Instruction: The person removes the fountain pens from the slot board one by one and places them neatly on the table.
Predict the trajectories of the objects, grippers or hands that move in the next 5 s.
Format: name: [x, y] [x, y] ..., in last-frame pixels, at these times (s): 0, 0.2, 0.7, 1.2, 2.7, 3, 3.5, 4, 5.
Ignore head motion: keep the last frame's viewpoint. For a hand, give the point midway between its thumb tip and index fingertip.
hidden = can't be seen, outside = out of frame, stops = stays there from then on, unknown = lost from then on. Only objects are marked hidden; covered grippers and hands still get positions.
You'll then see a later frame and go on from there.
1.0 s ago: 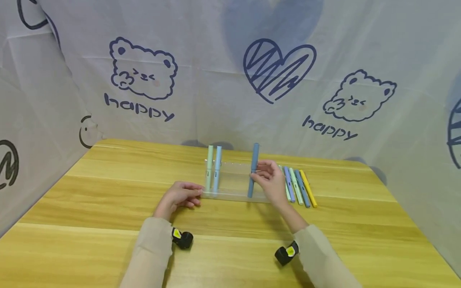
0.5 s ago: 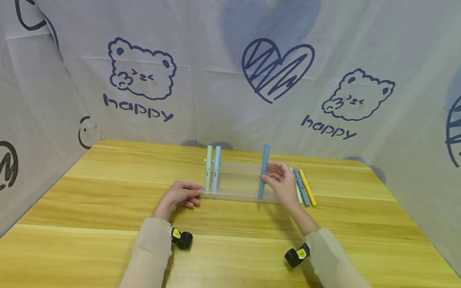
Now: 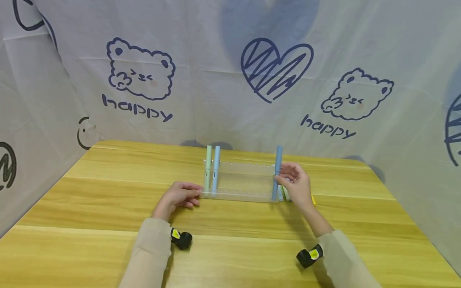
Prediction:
dark blue fountain pen: [277, 173] [282, 173] [296, 173] [301, 174] [314, 186] stops
right hand: [274, 170] [279, 170] [292, 168] [295, 169] [308, 180] [307, 180] [306, 180] [308, 178] [301, 175]

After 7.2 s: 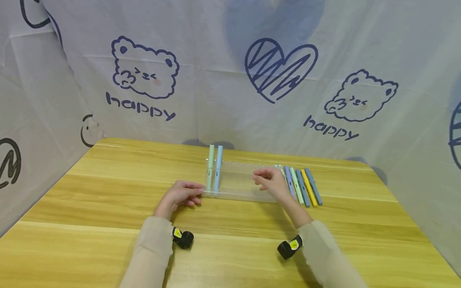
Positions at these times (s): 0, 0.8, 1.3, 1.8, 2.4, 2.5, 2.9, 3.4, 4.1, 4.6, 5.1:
light blue fountain pen: [218, 168] [218, 168] [218, 168] [218, 168] [218, 168] [218, 168] [218, 169] [218, 168] [218, 163] [223, 167] [230, 171]
right hand: [252, 174] [233, 171] [226, 168] [222, 168] [215, 167] [215, 167] [215, 167] [215, 166] [216, 160] [220, 163] [227, 166]

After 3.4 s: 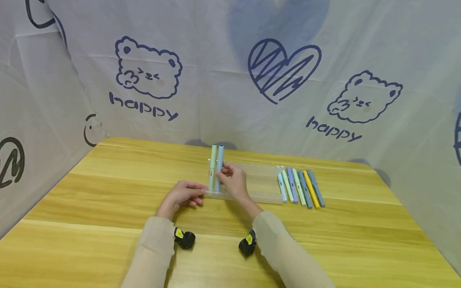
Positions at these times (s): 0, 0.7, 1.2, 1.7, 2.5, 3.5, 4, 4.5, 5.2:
light blue fountain pen: [220, 169] [221, 164] [225, 168] [232, 172] [245, 179] [266, 190] [277, 194] [289, 194] [304, 188]
right hand: [217, 167] [218, 161] [222, 164] [229, 166] [242, 170] [260, 183] [270, 186] [282, 185] [296, 178]

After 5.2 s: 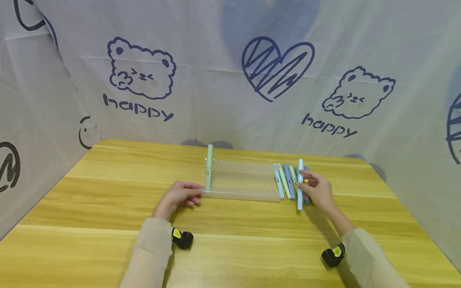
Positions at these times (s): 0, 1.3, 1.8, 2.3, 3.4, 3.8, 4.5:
light blue fountain pen: [300, 185] [321, 180] [320, 184] [319, 185] stops
right hand: [292, 176] [313, 172] [311, 178] [310, 178] [305, 174] [296, 176] [278, 177]

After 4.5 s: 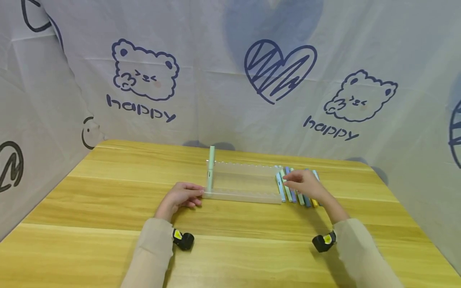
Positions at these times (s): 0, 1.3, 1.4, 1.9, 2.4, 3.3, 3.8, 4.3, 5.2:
right hand: [280, 178] [243, 172] [242, 172] [235, 171] [229, 171] [218, 171] [210, 172] [209, 173] [209, 167]

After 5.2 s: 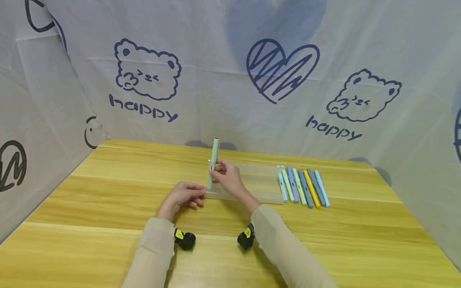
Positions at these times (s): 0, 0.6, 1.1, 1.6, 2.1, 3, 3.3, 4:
light green fountain pen: [213, 164] [223, 164] [236, 167] [250, 169] [263, 171] [295, 172] [305, 173] [330, 174]
right hand: [211, 167] [220, 167] [232, 169] [246, 172] [258, 173] [290, 172] [301, 172] [324, 173]

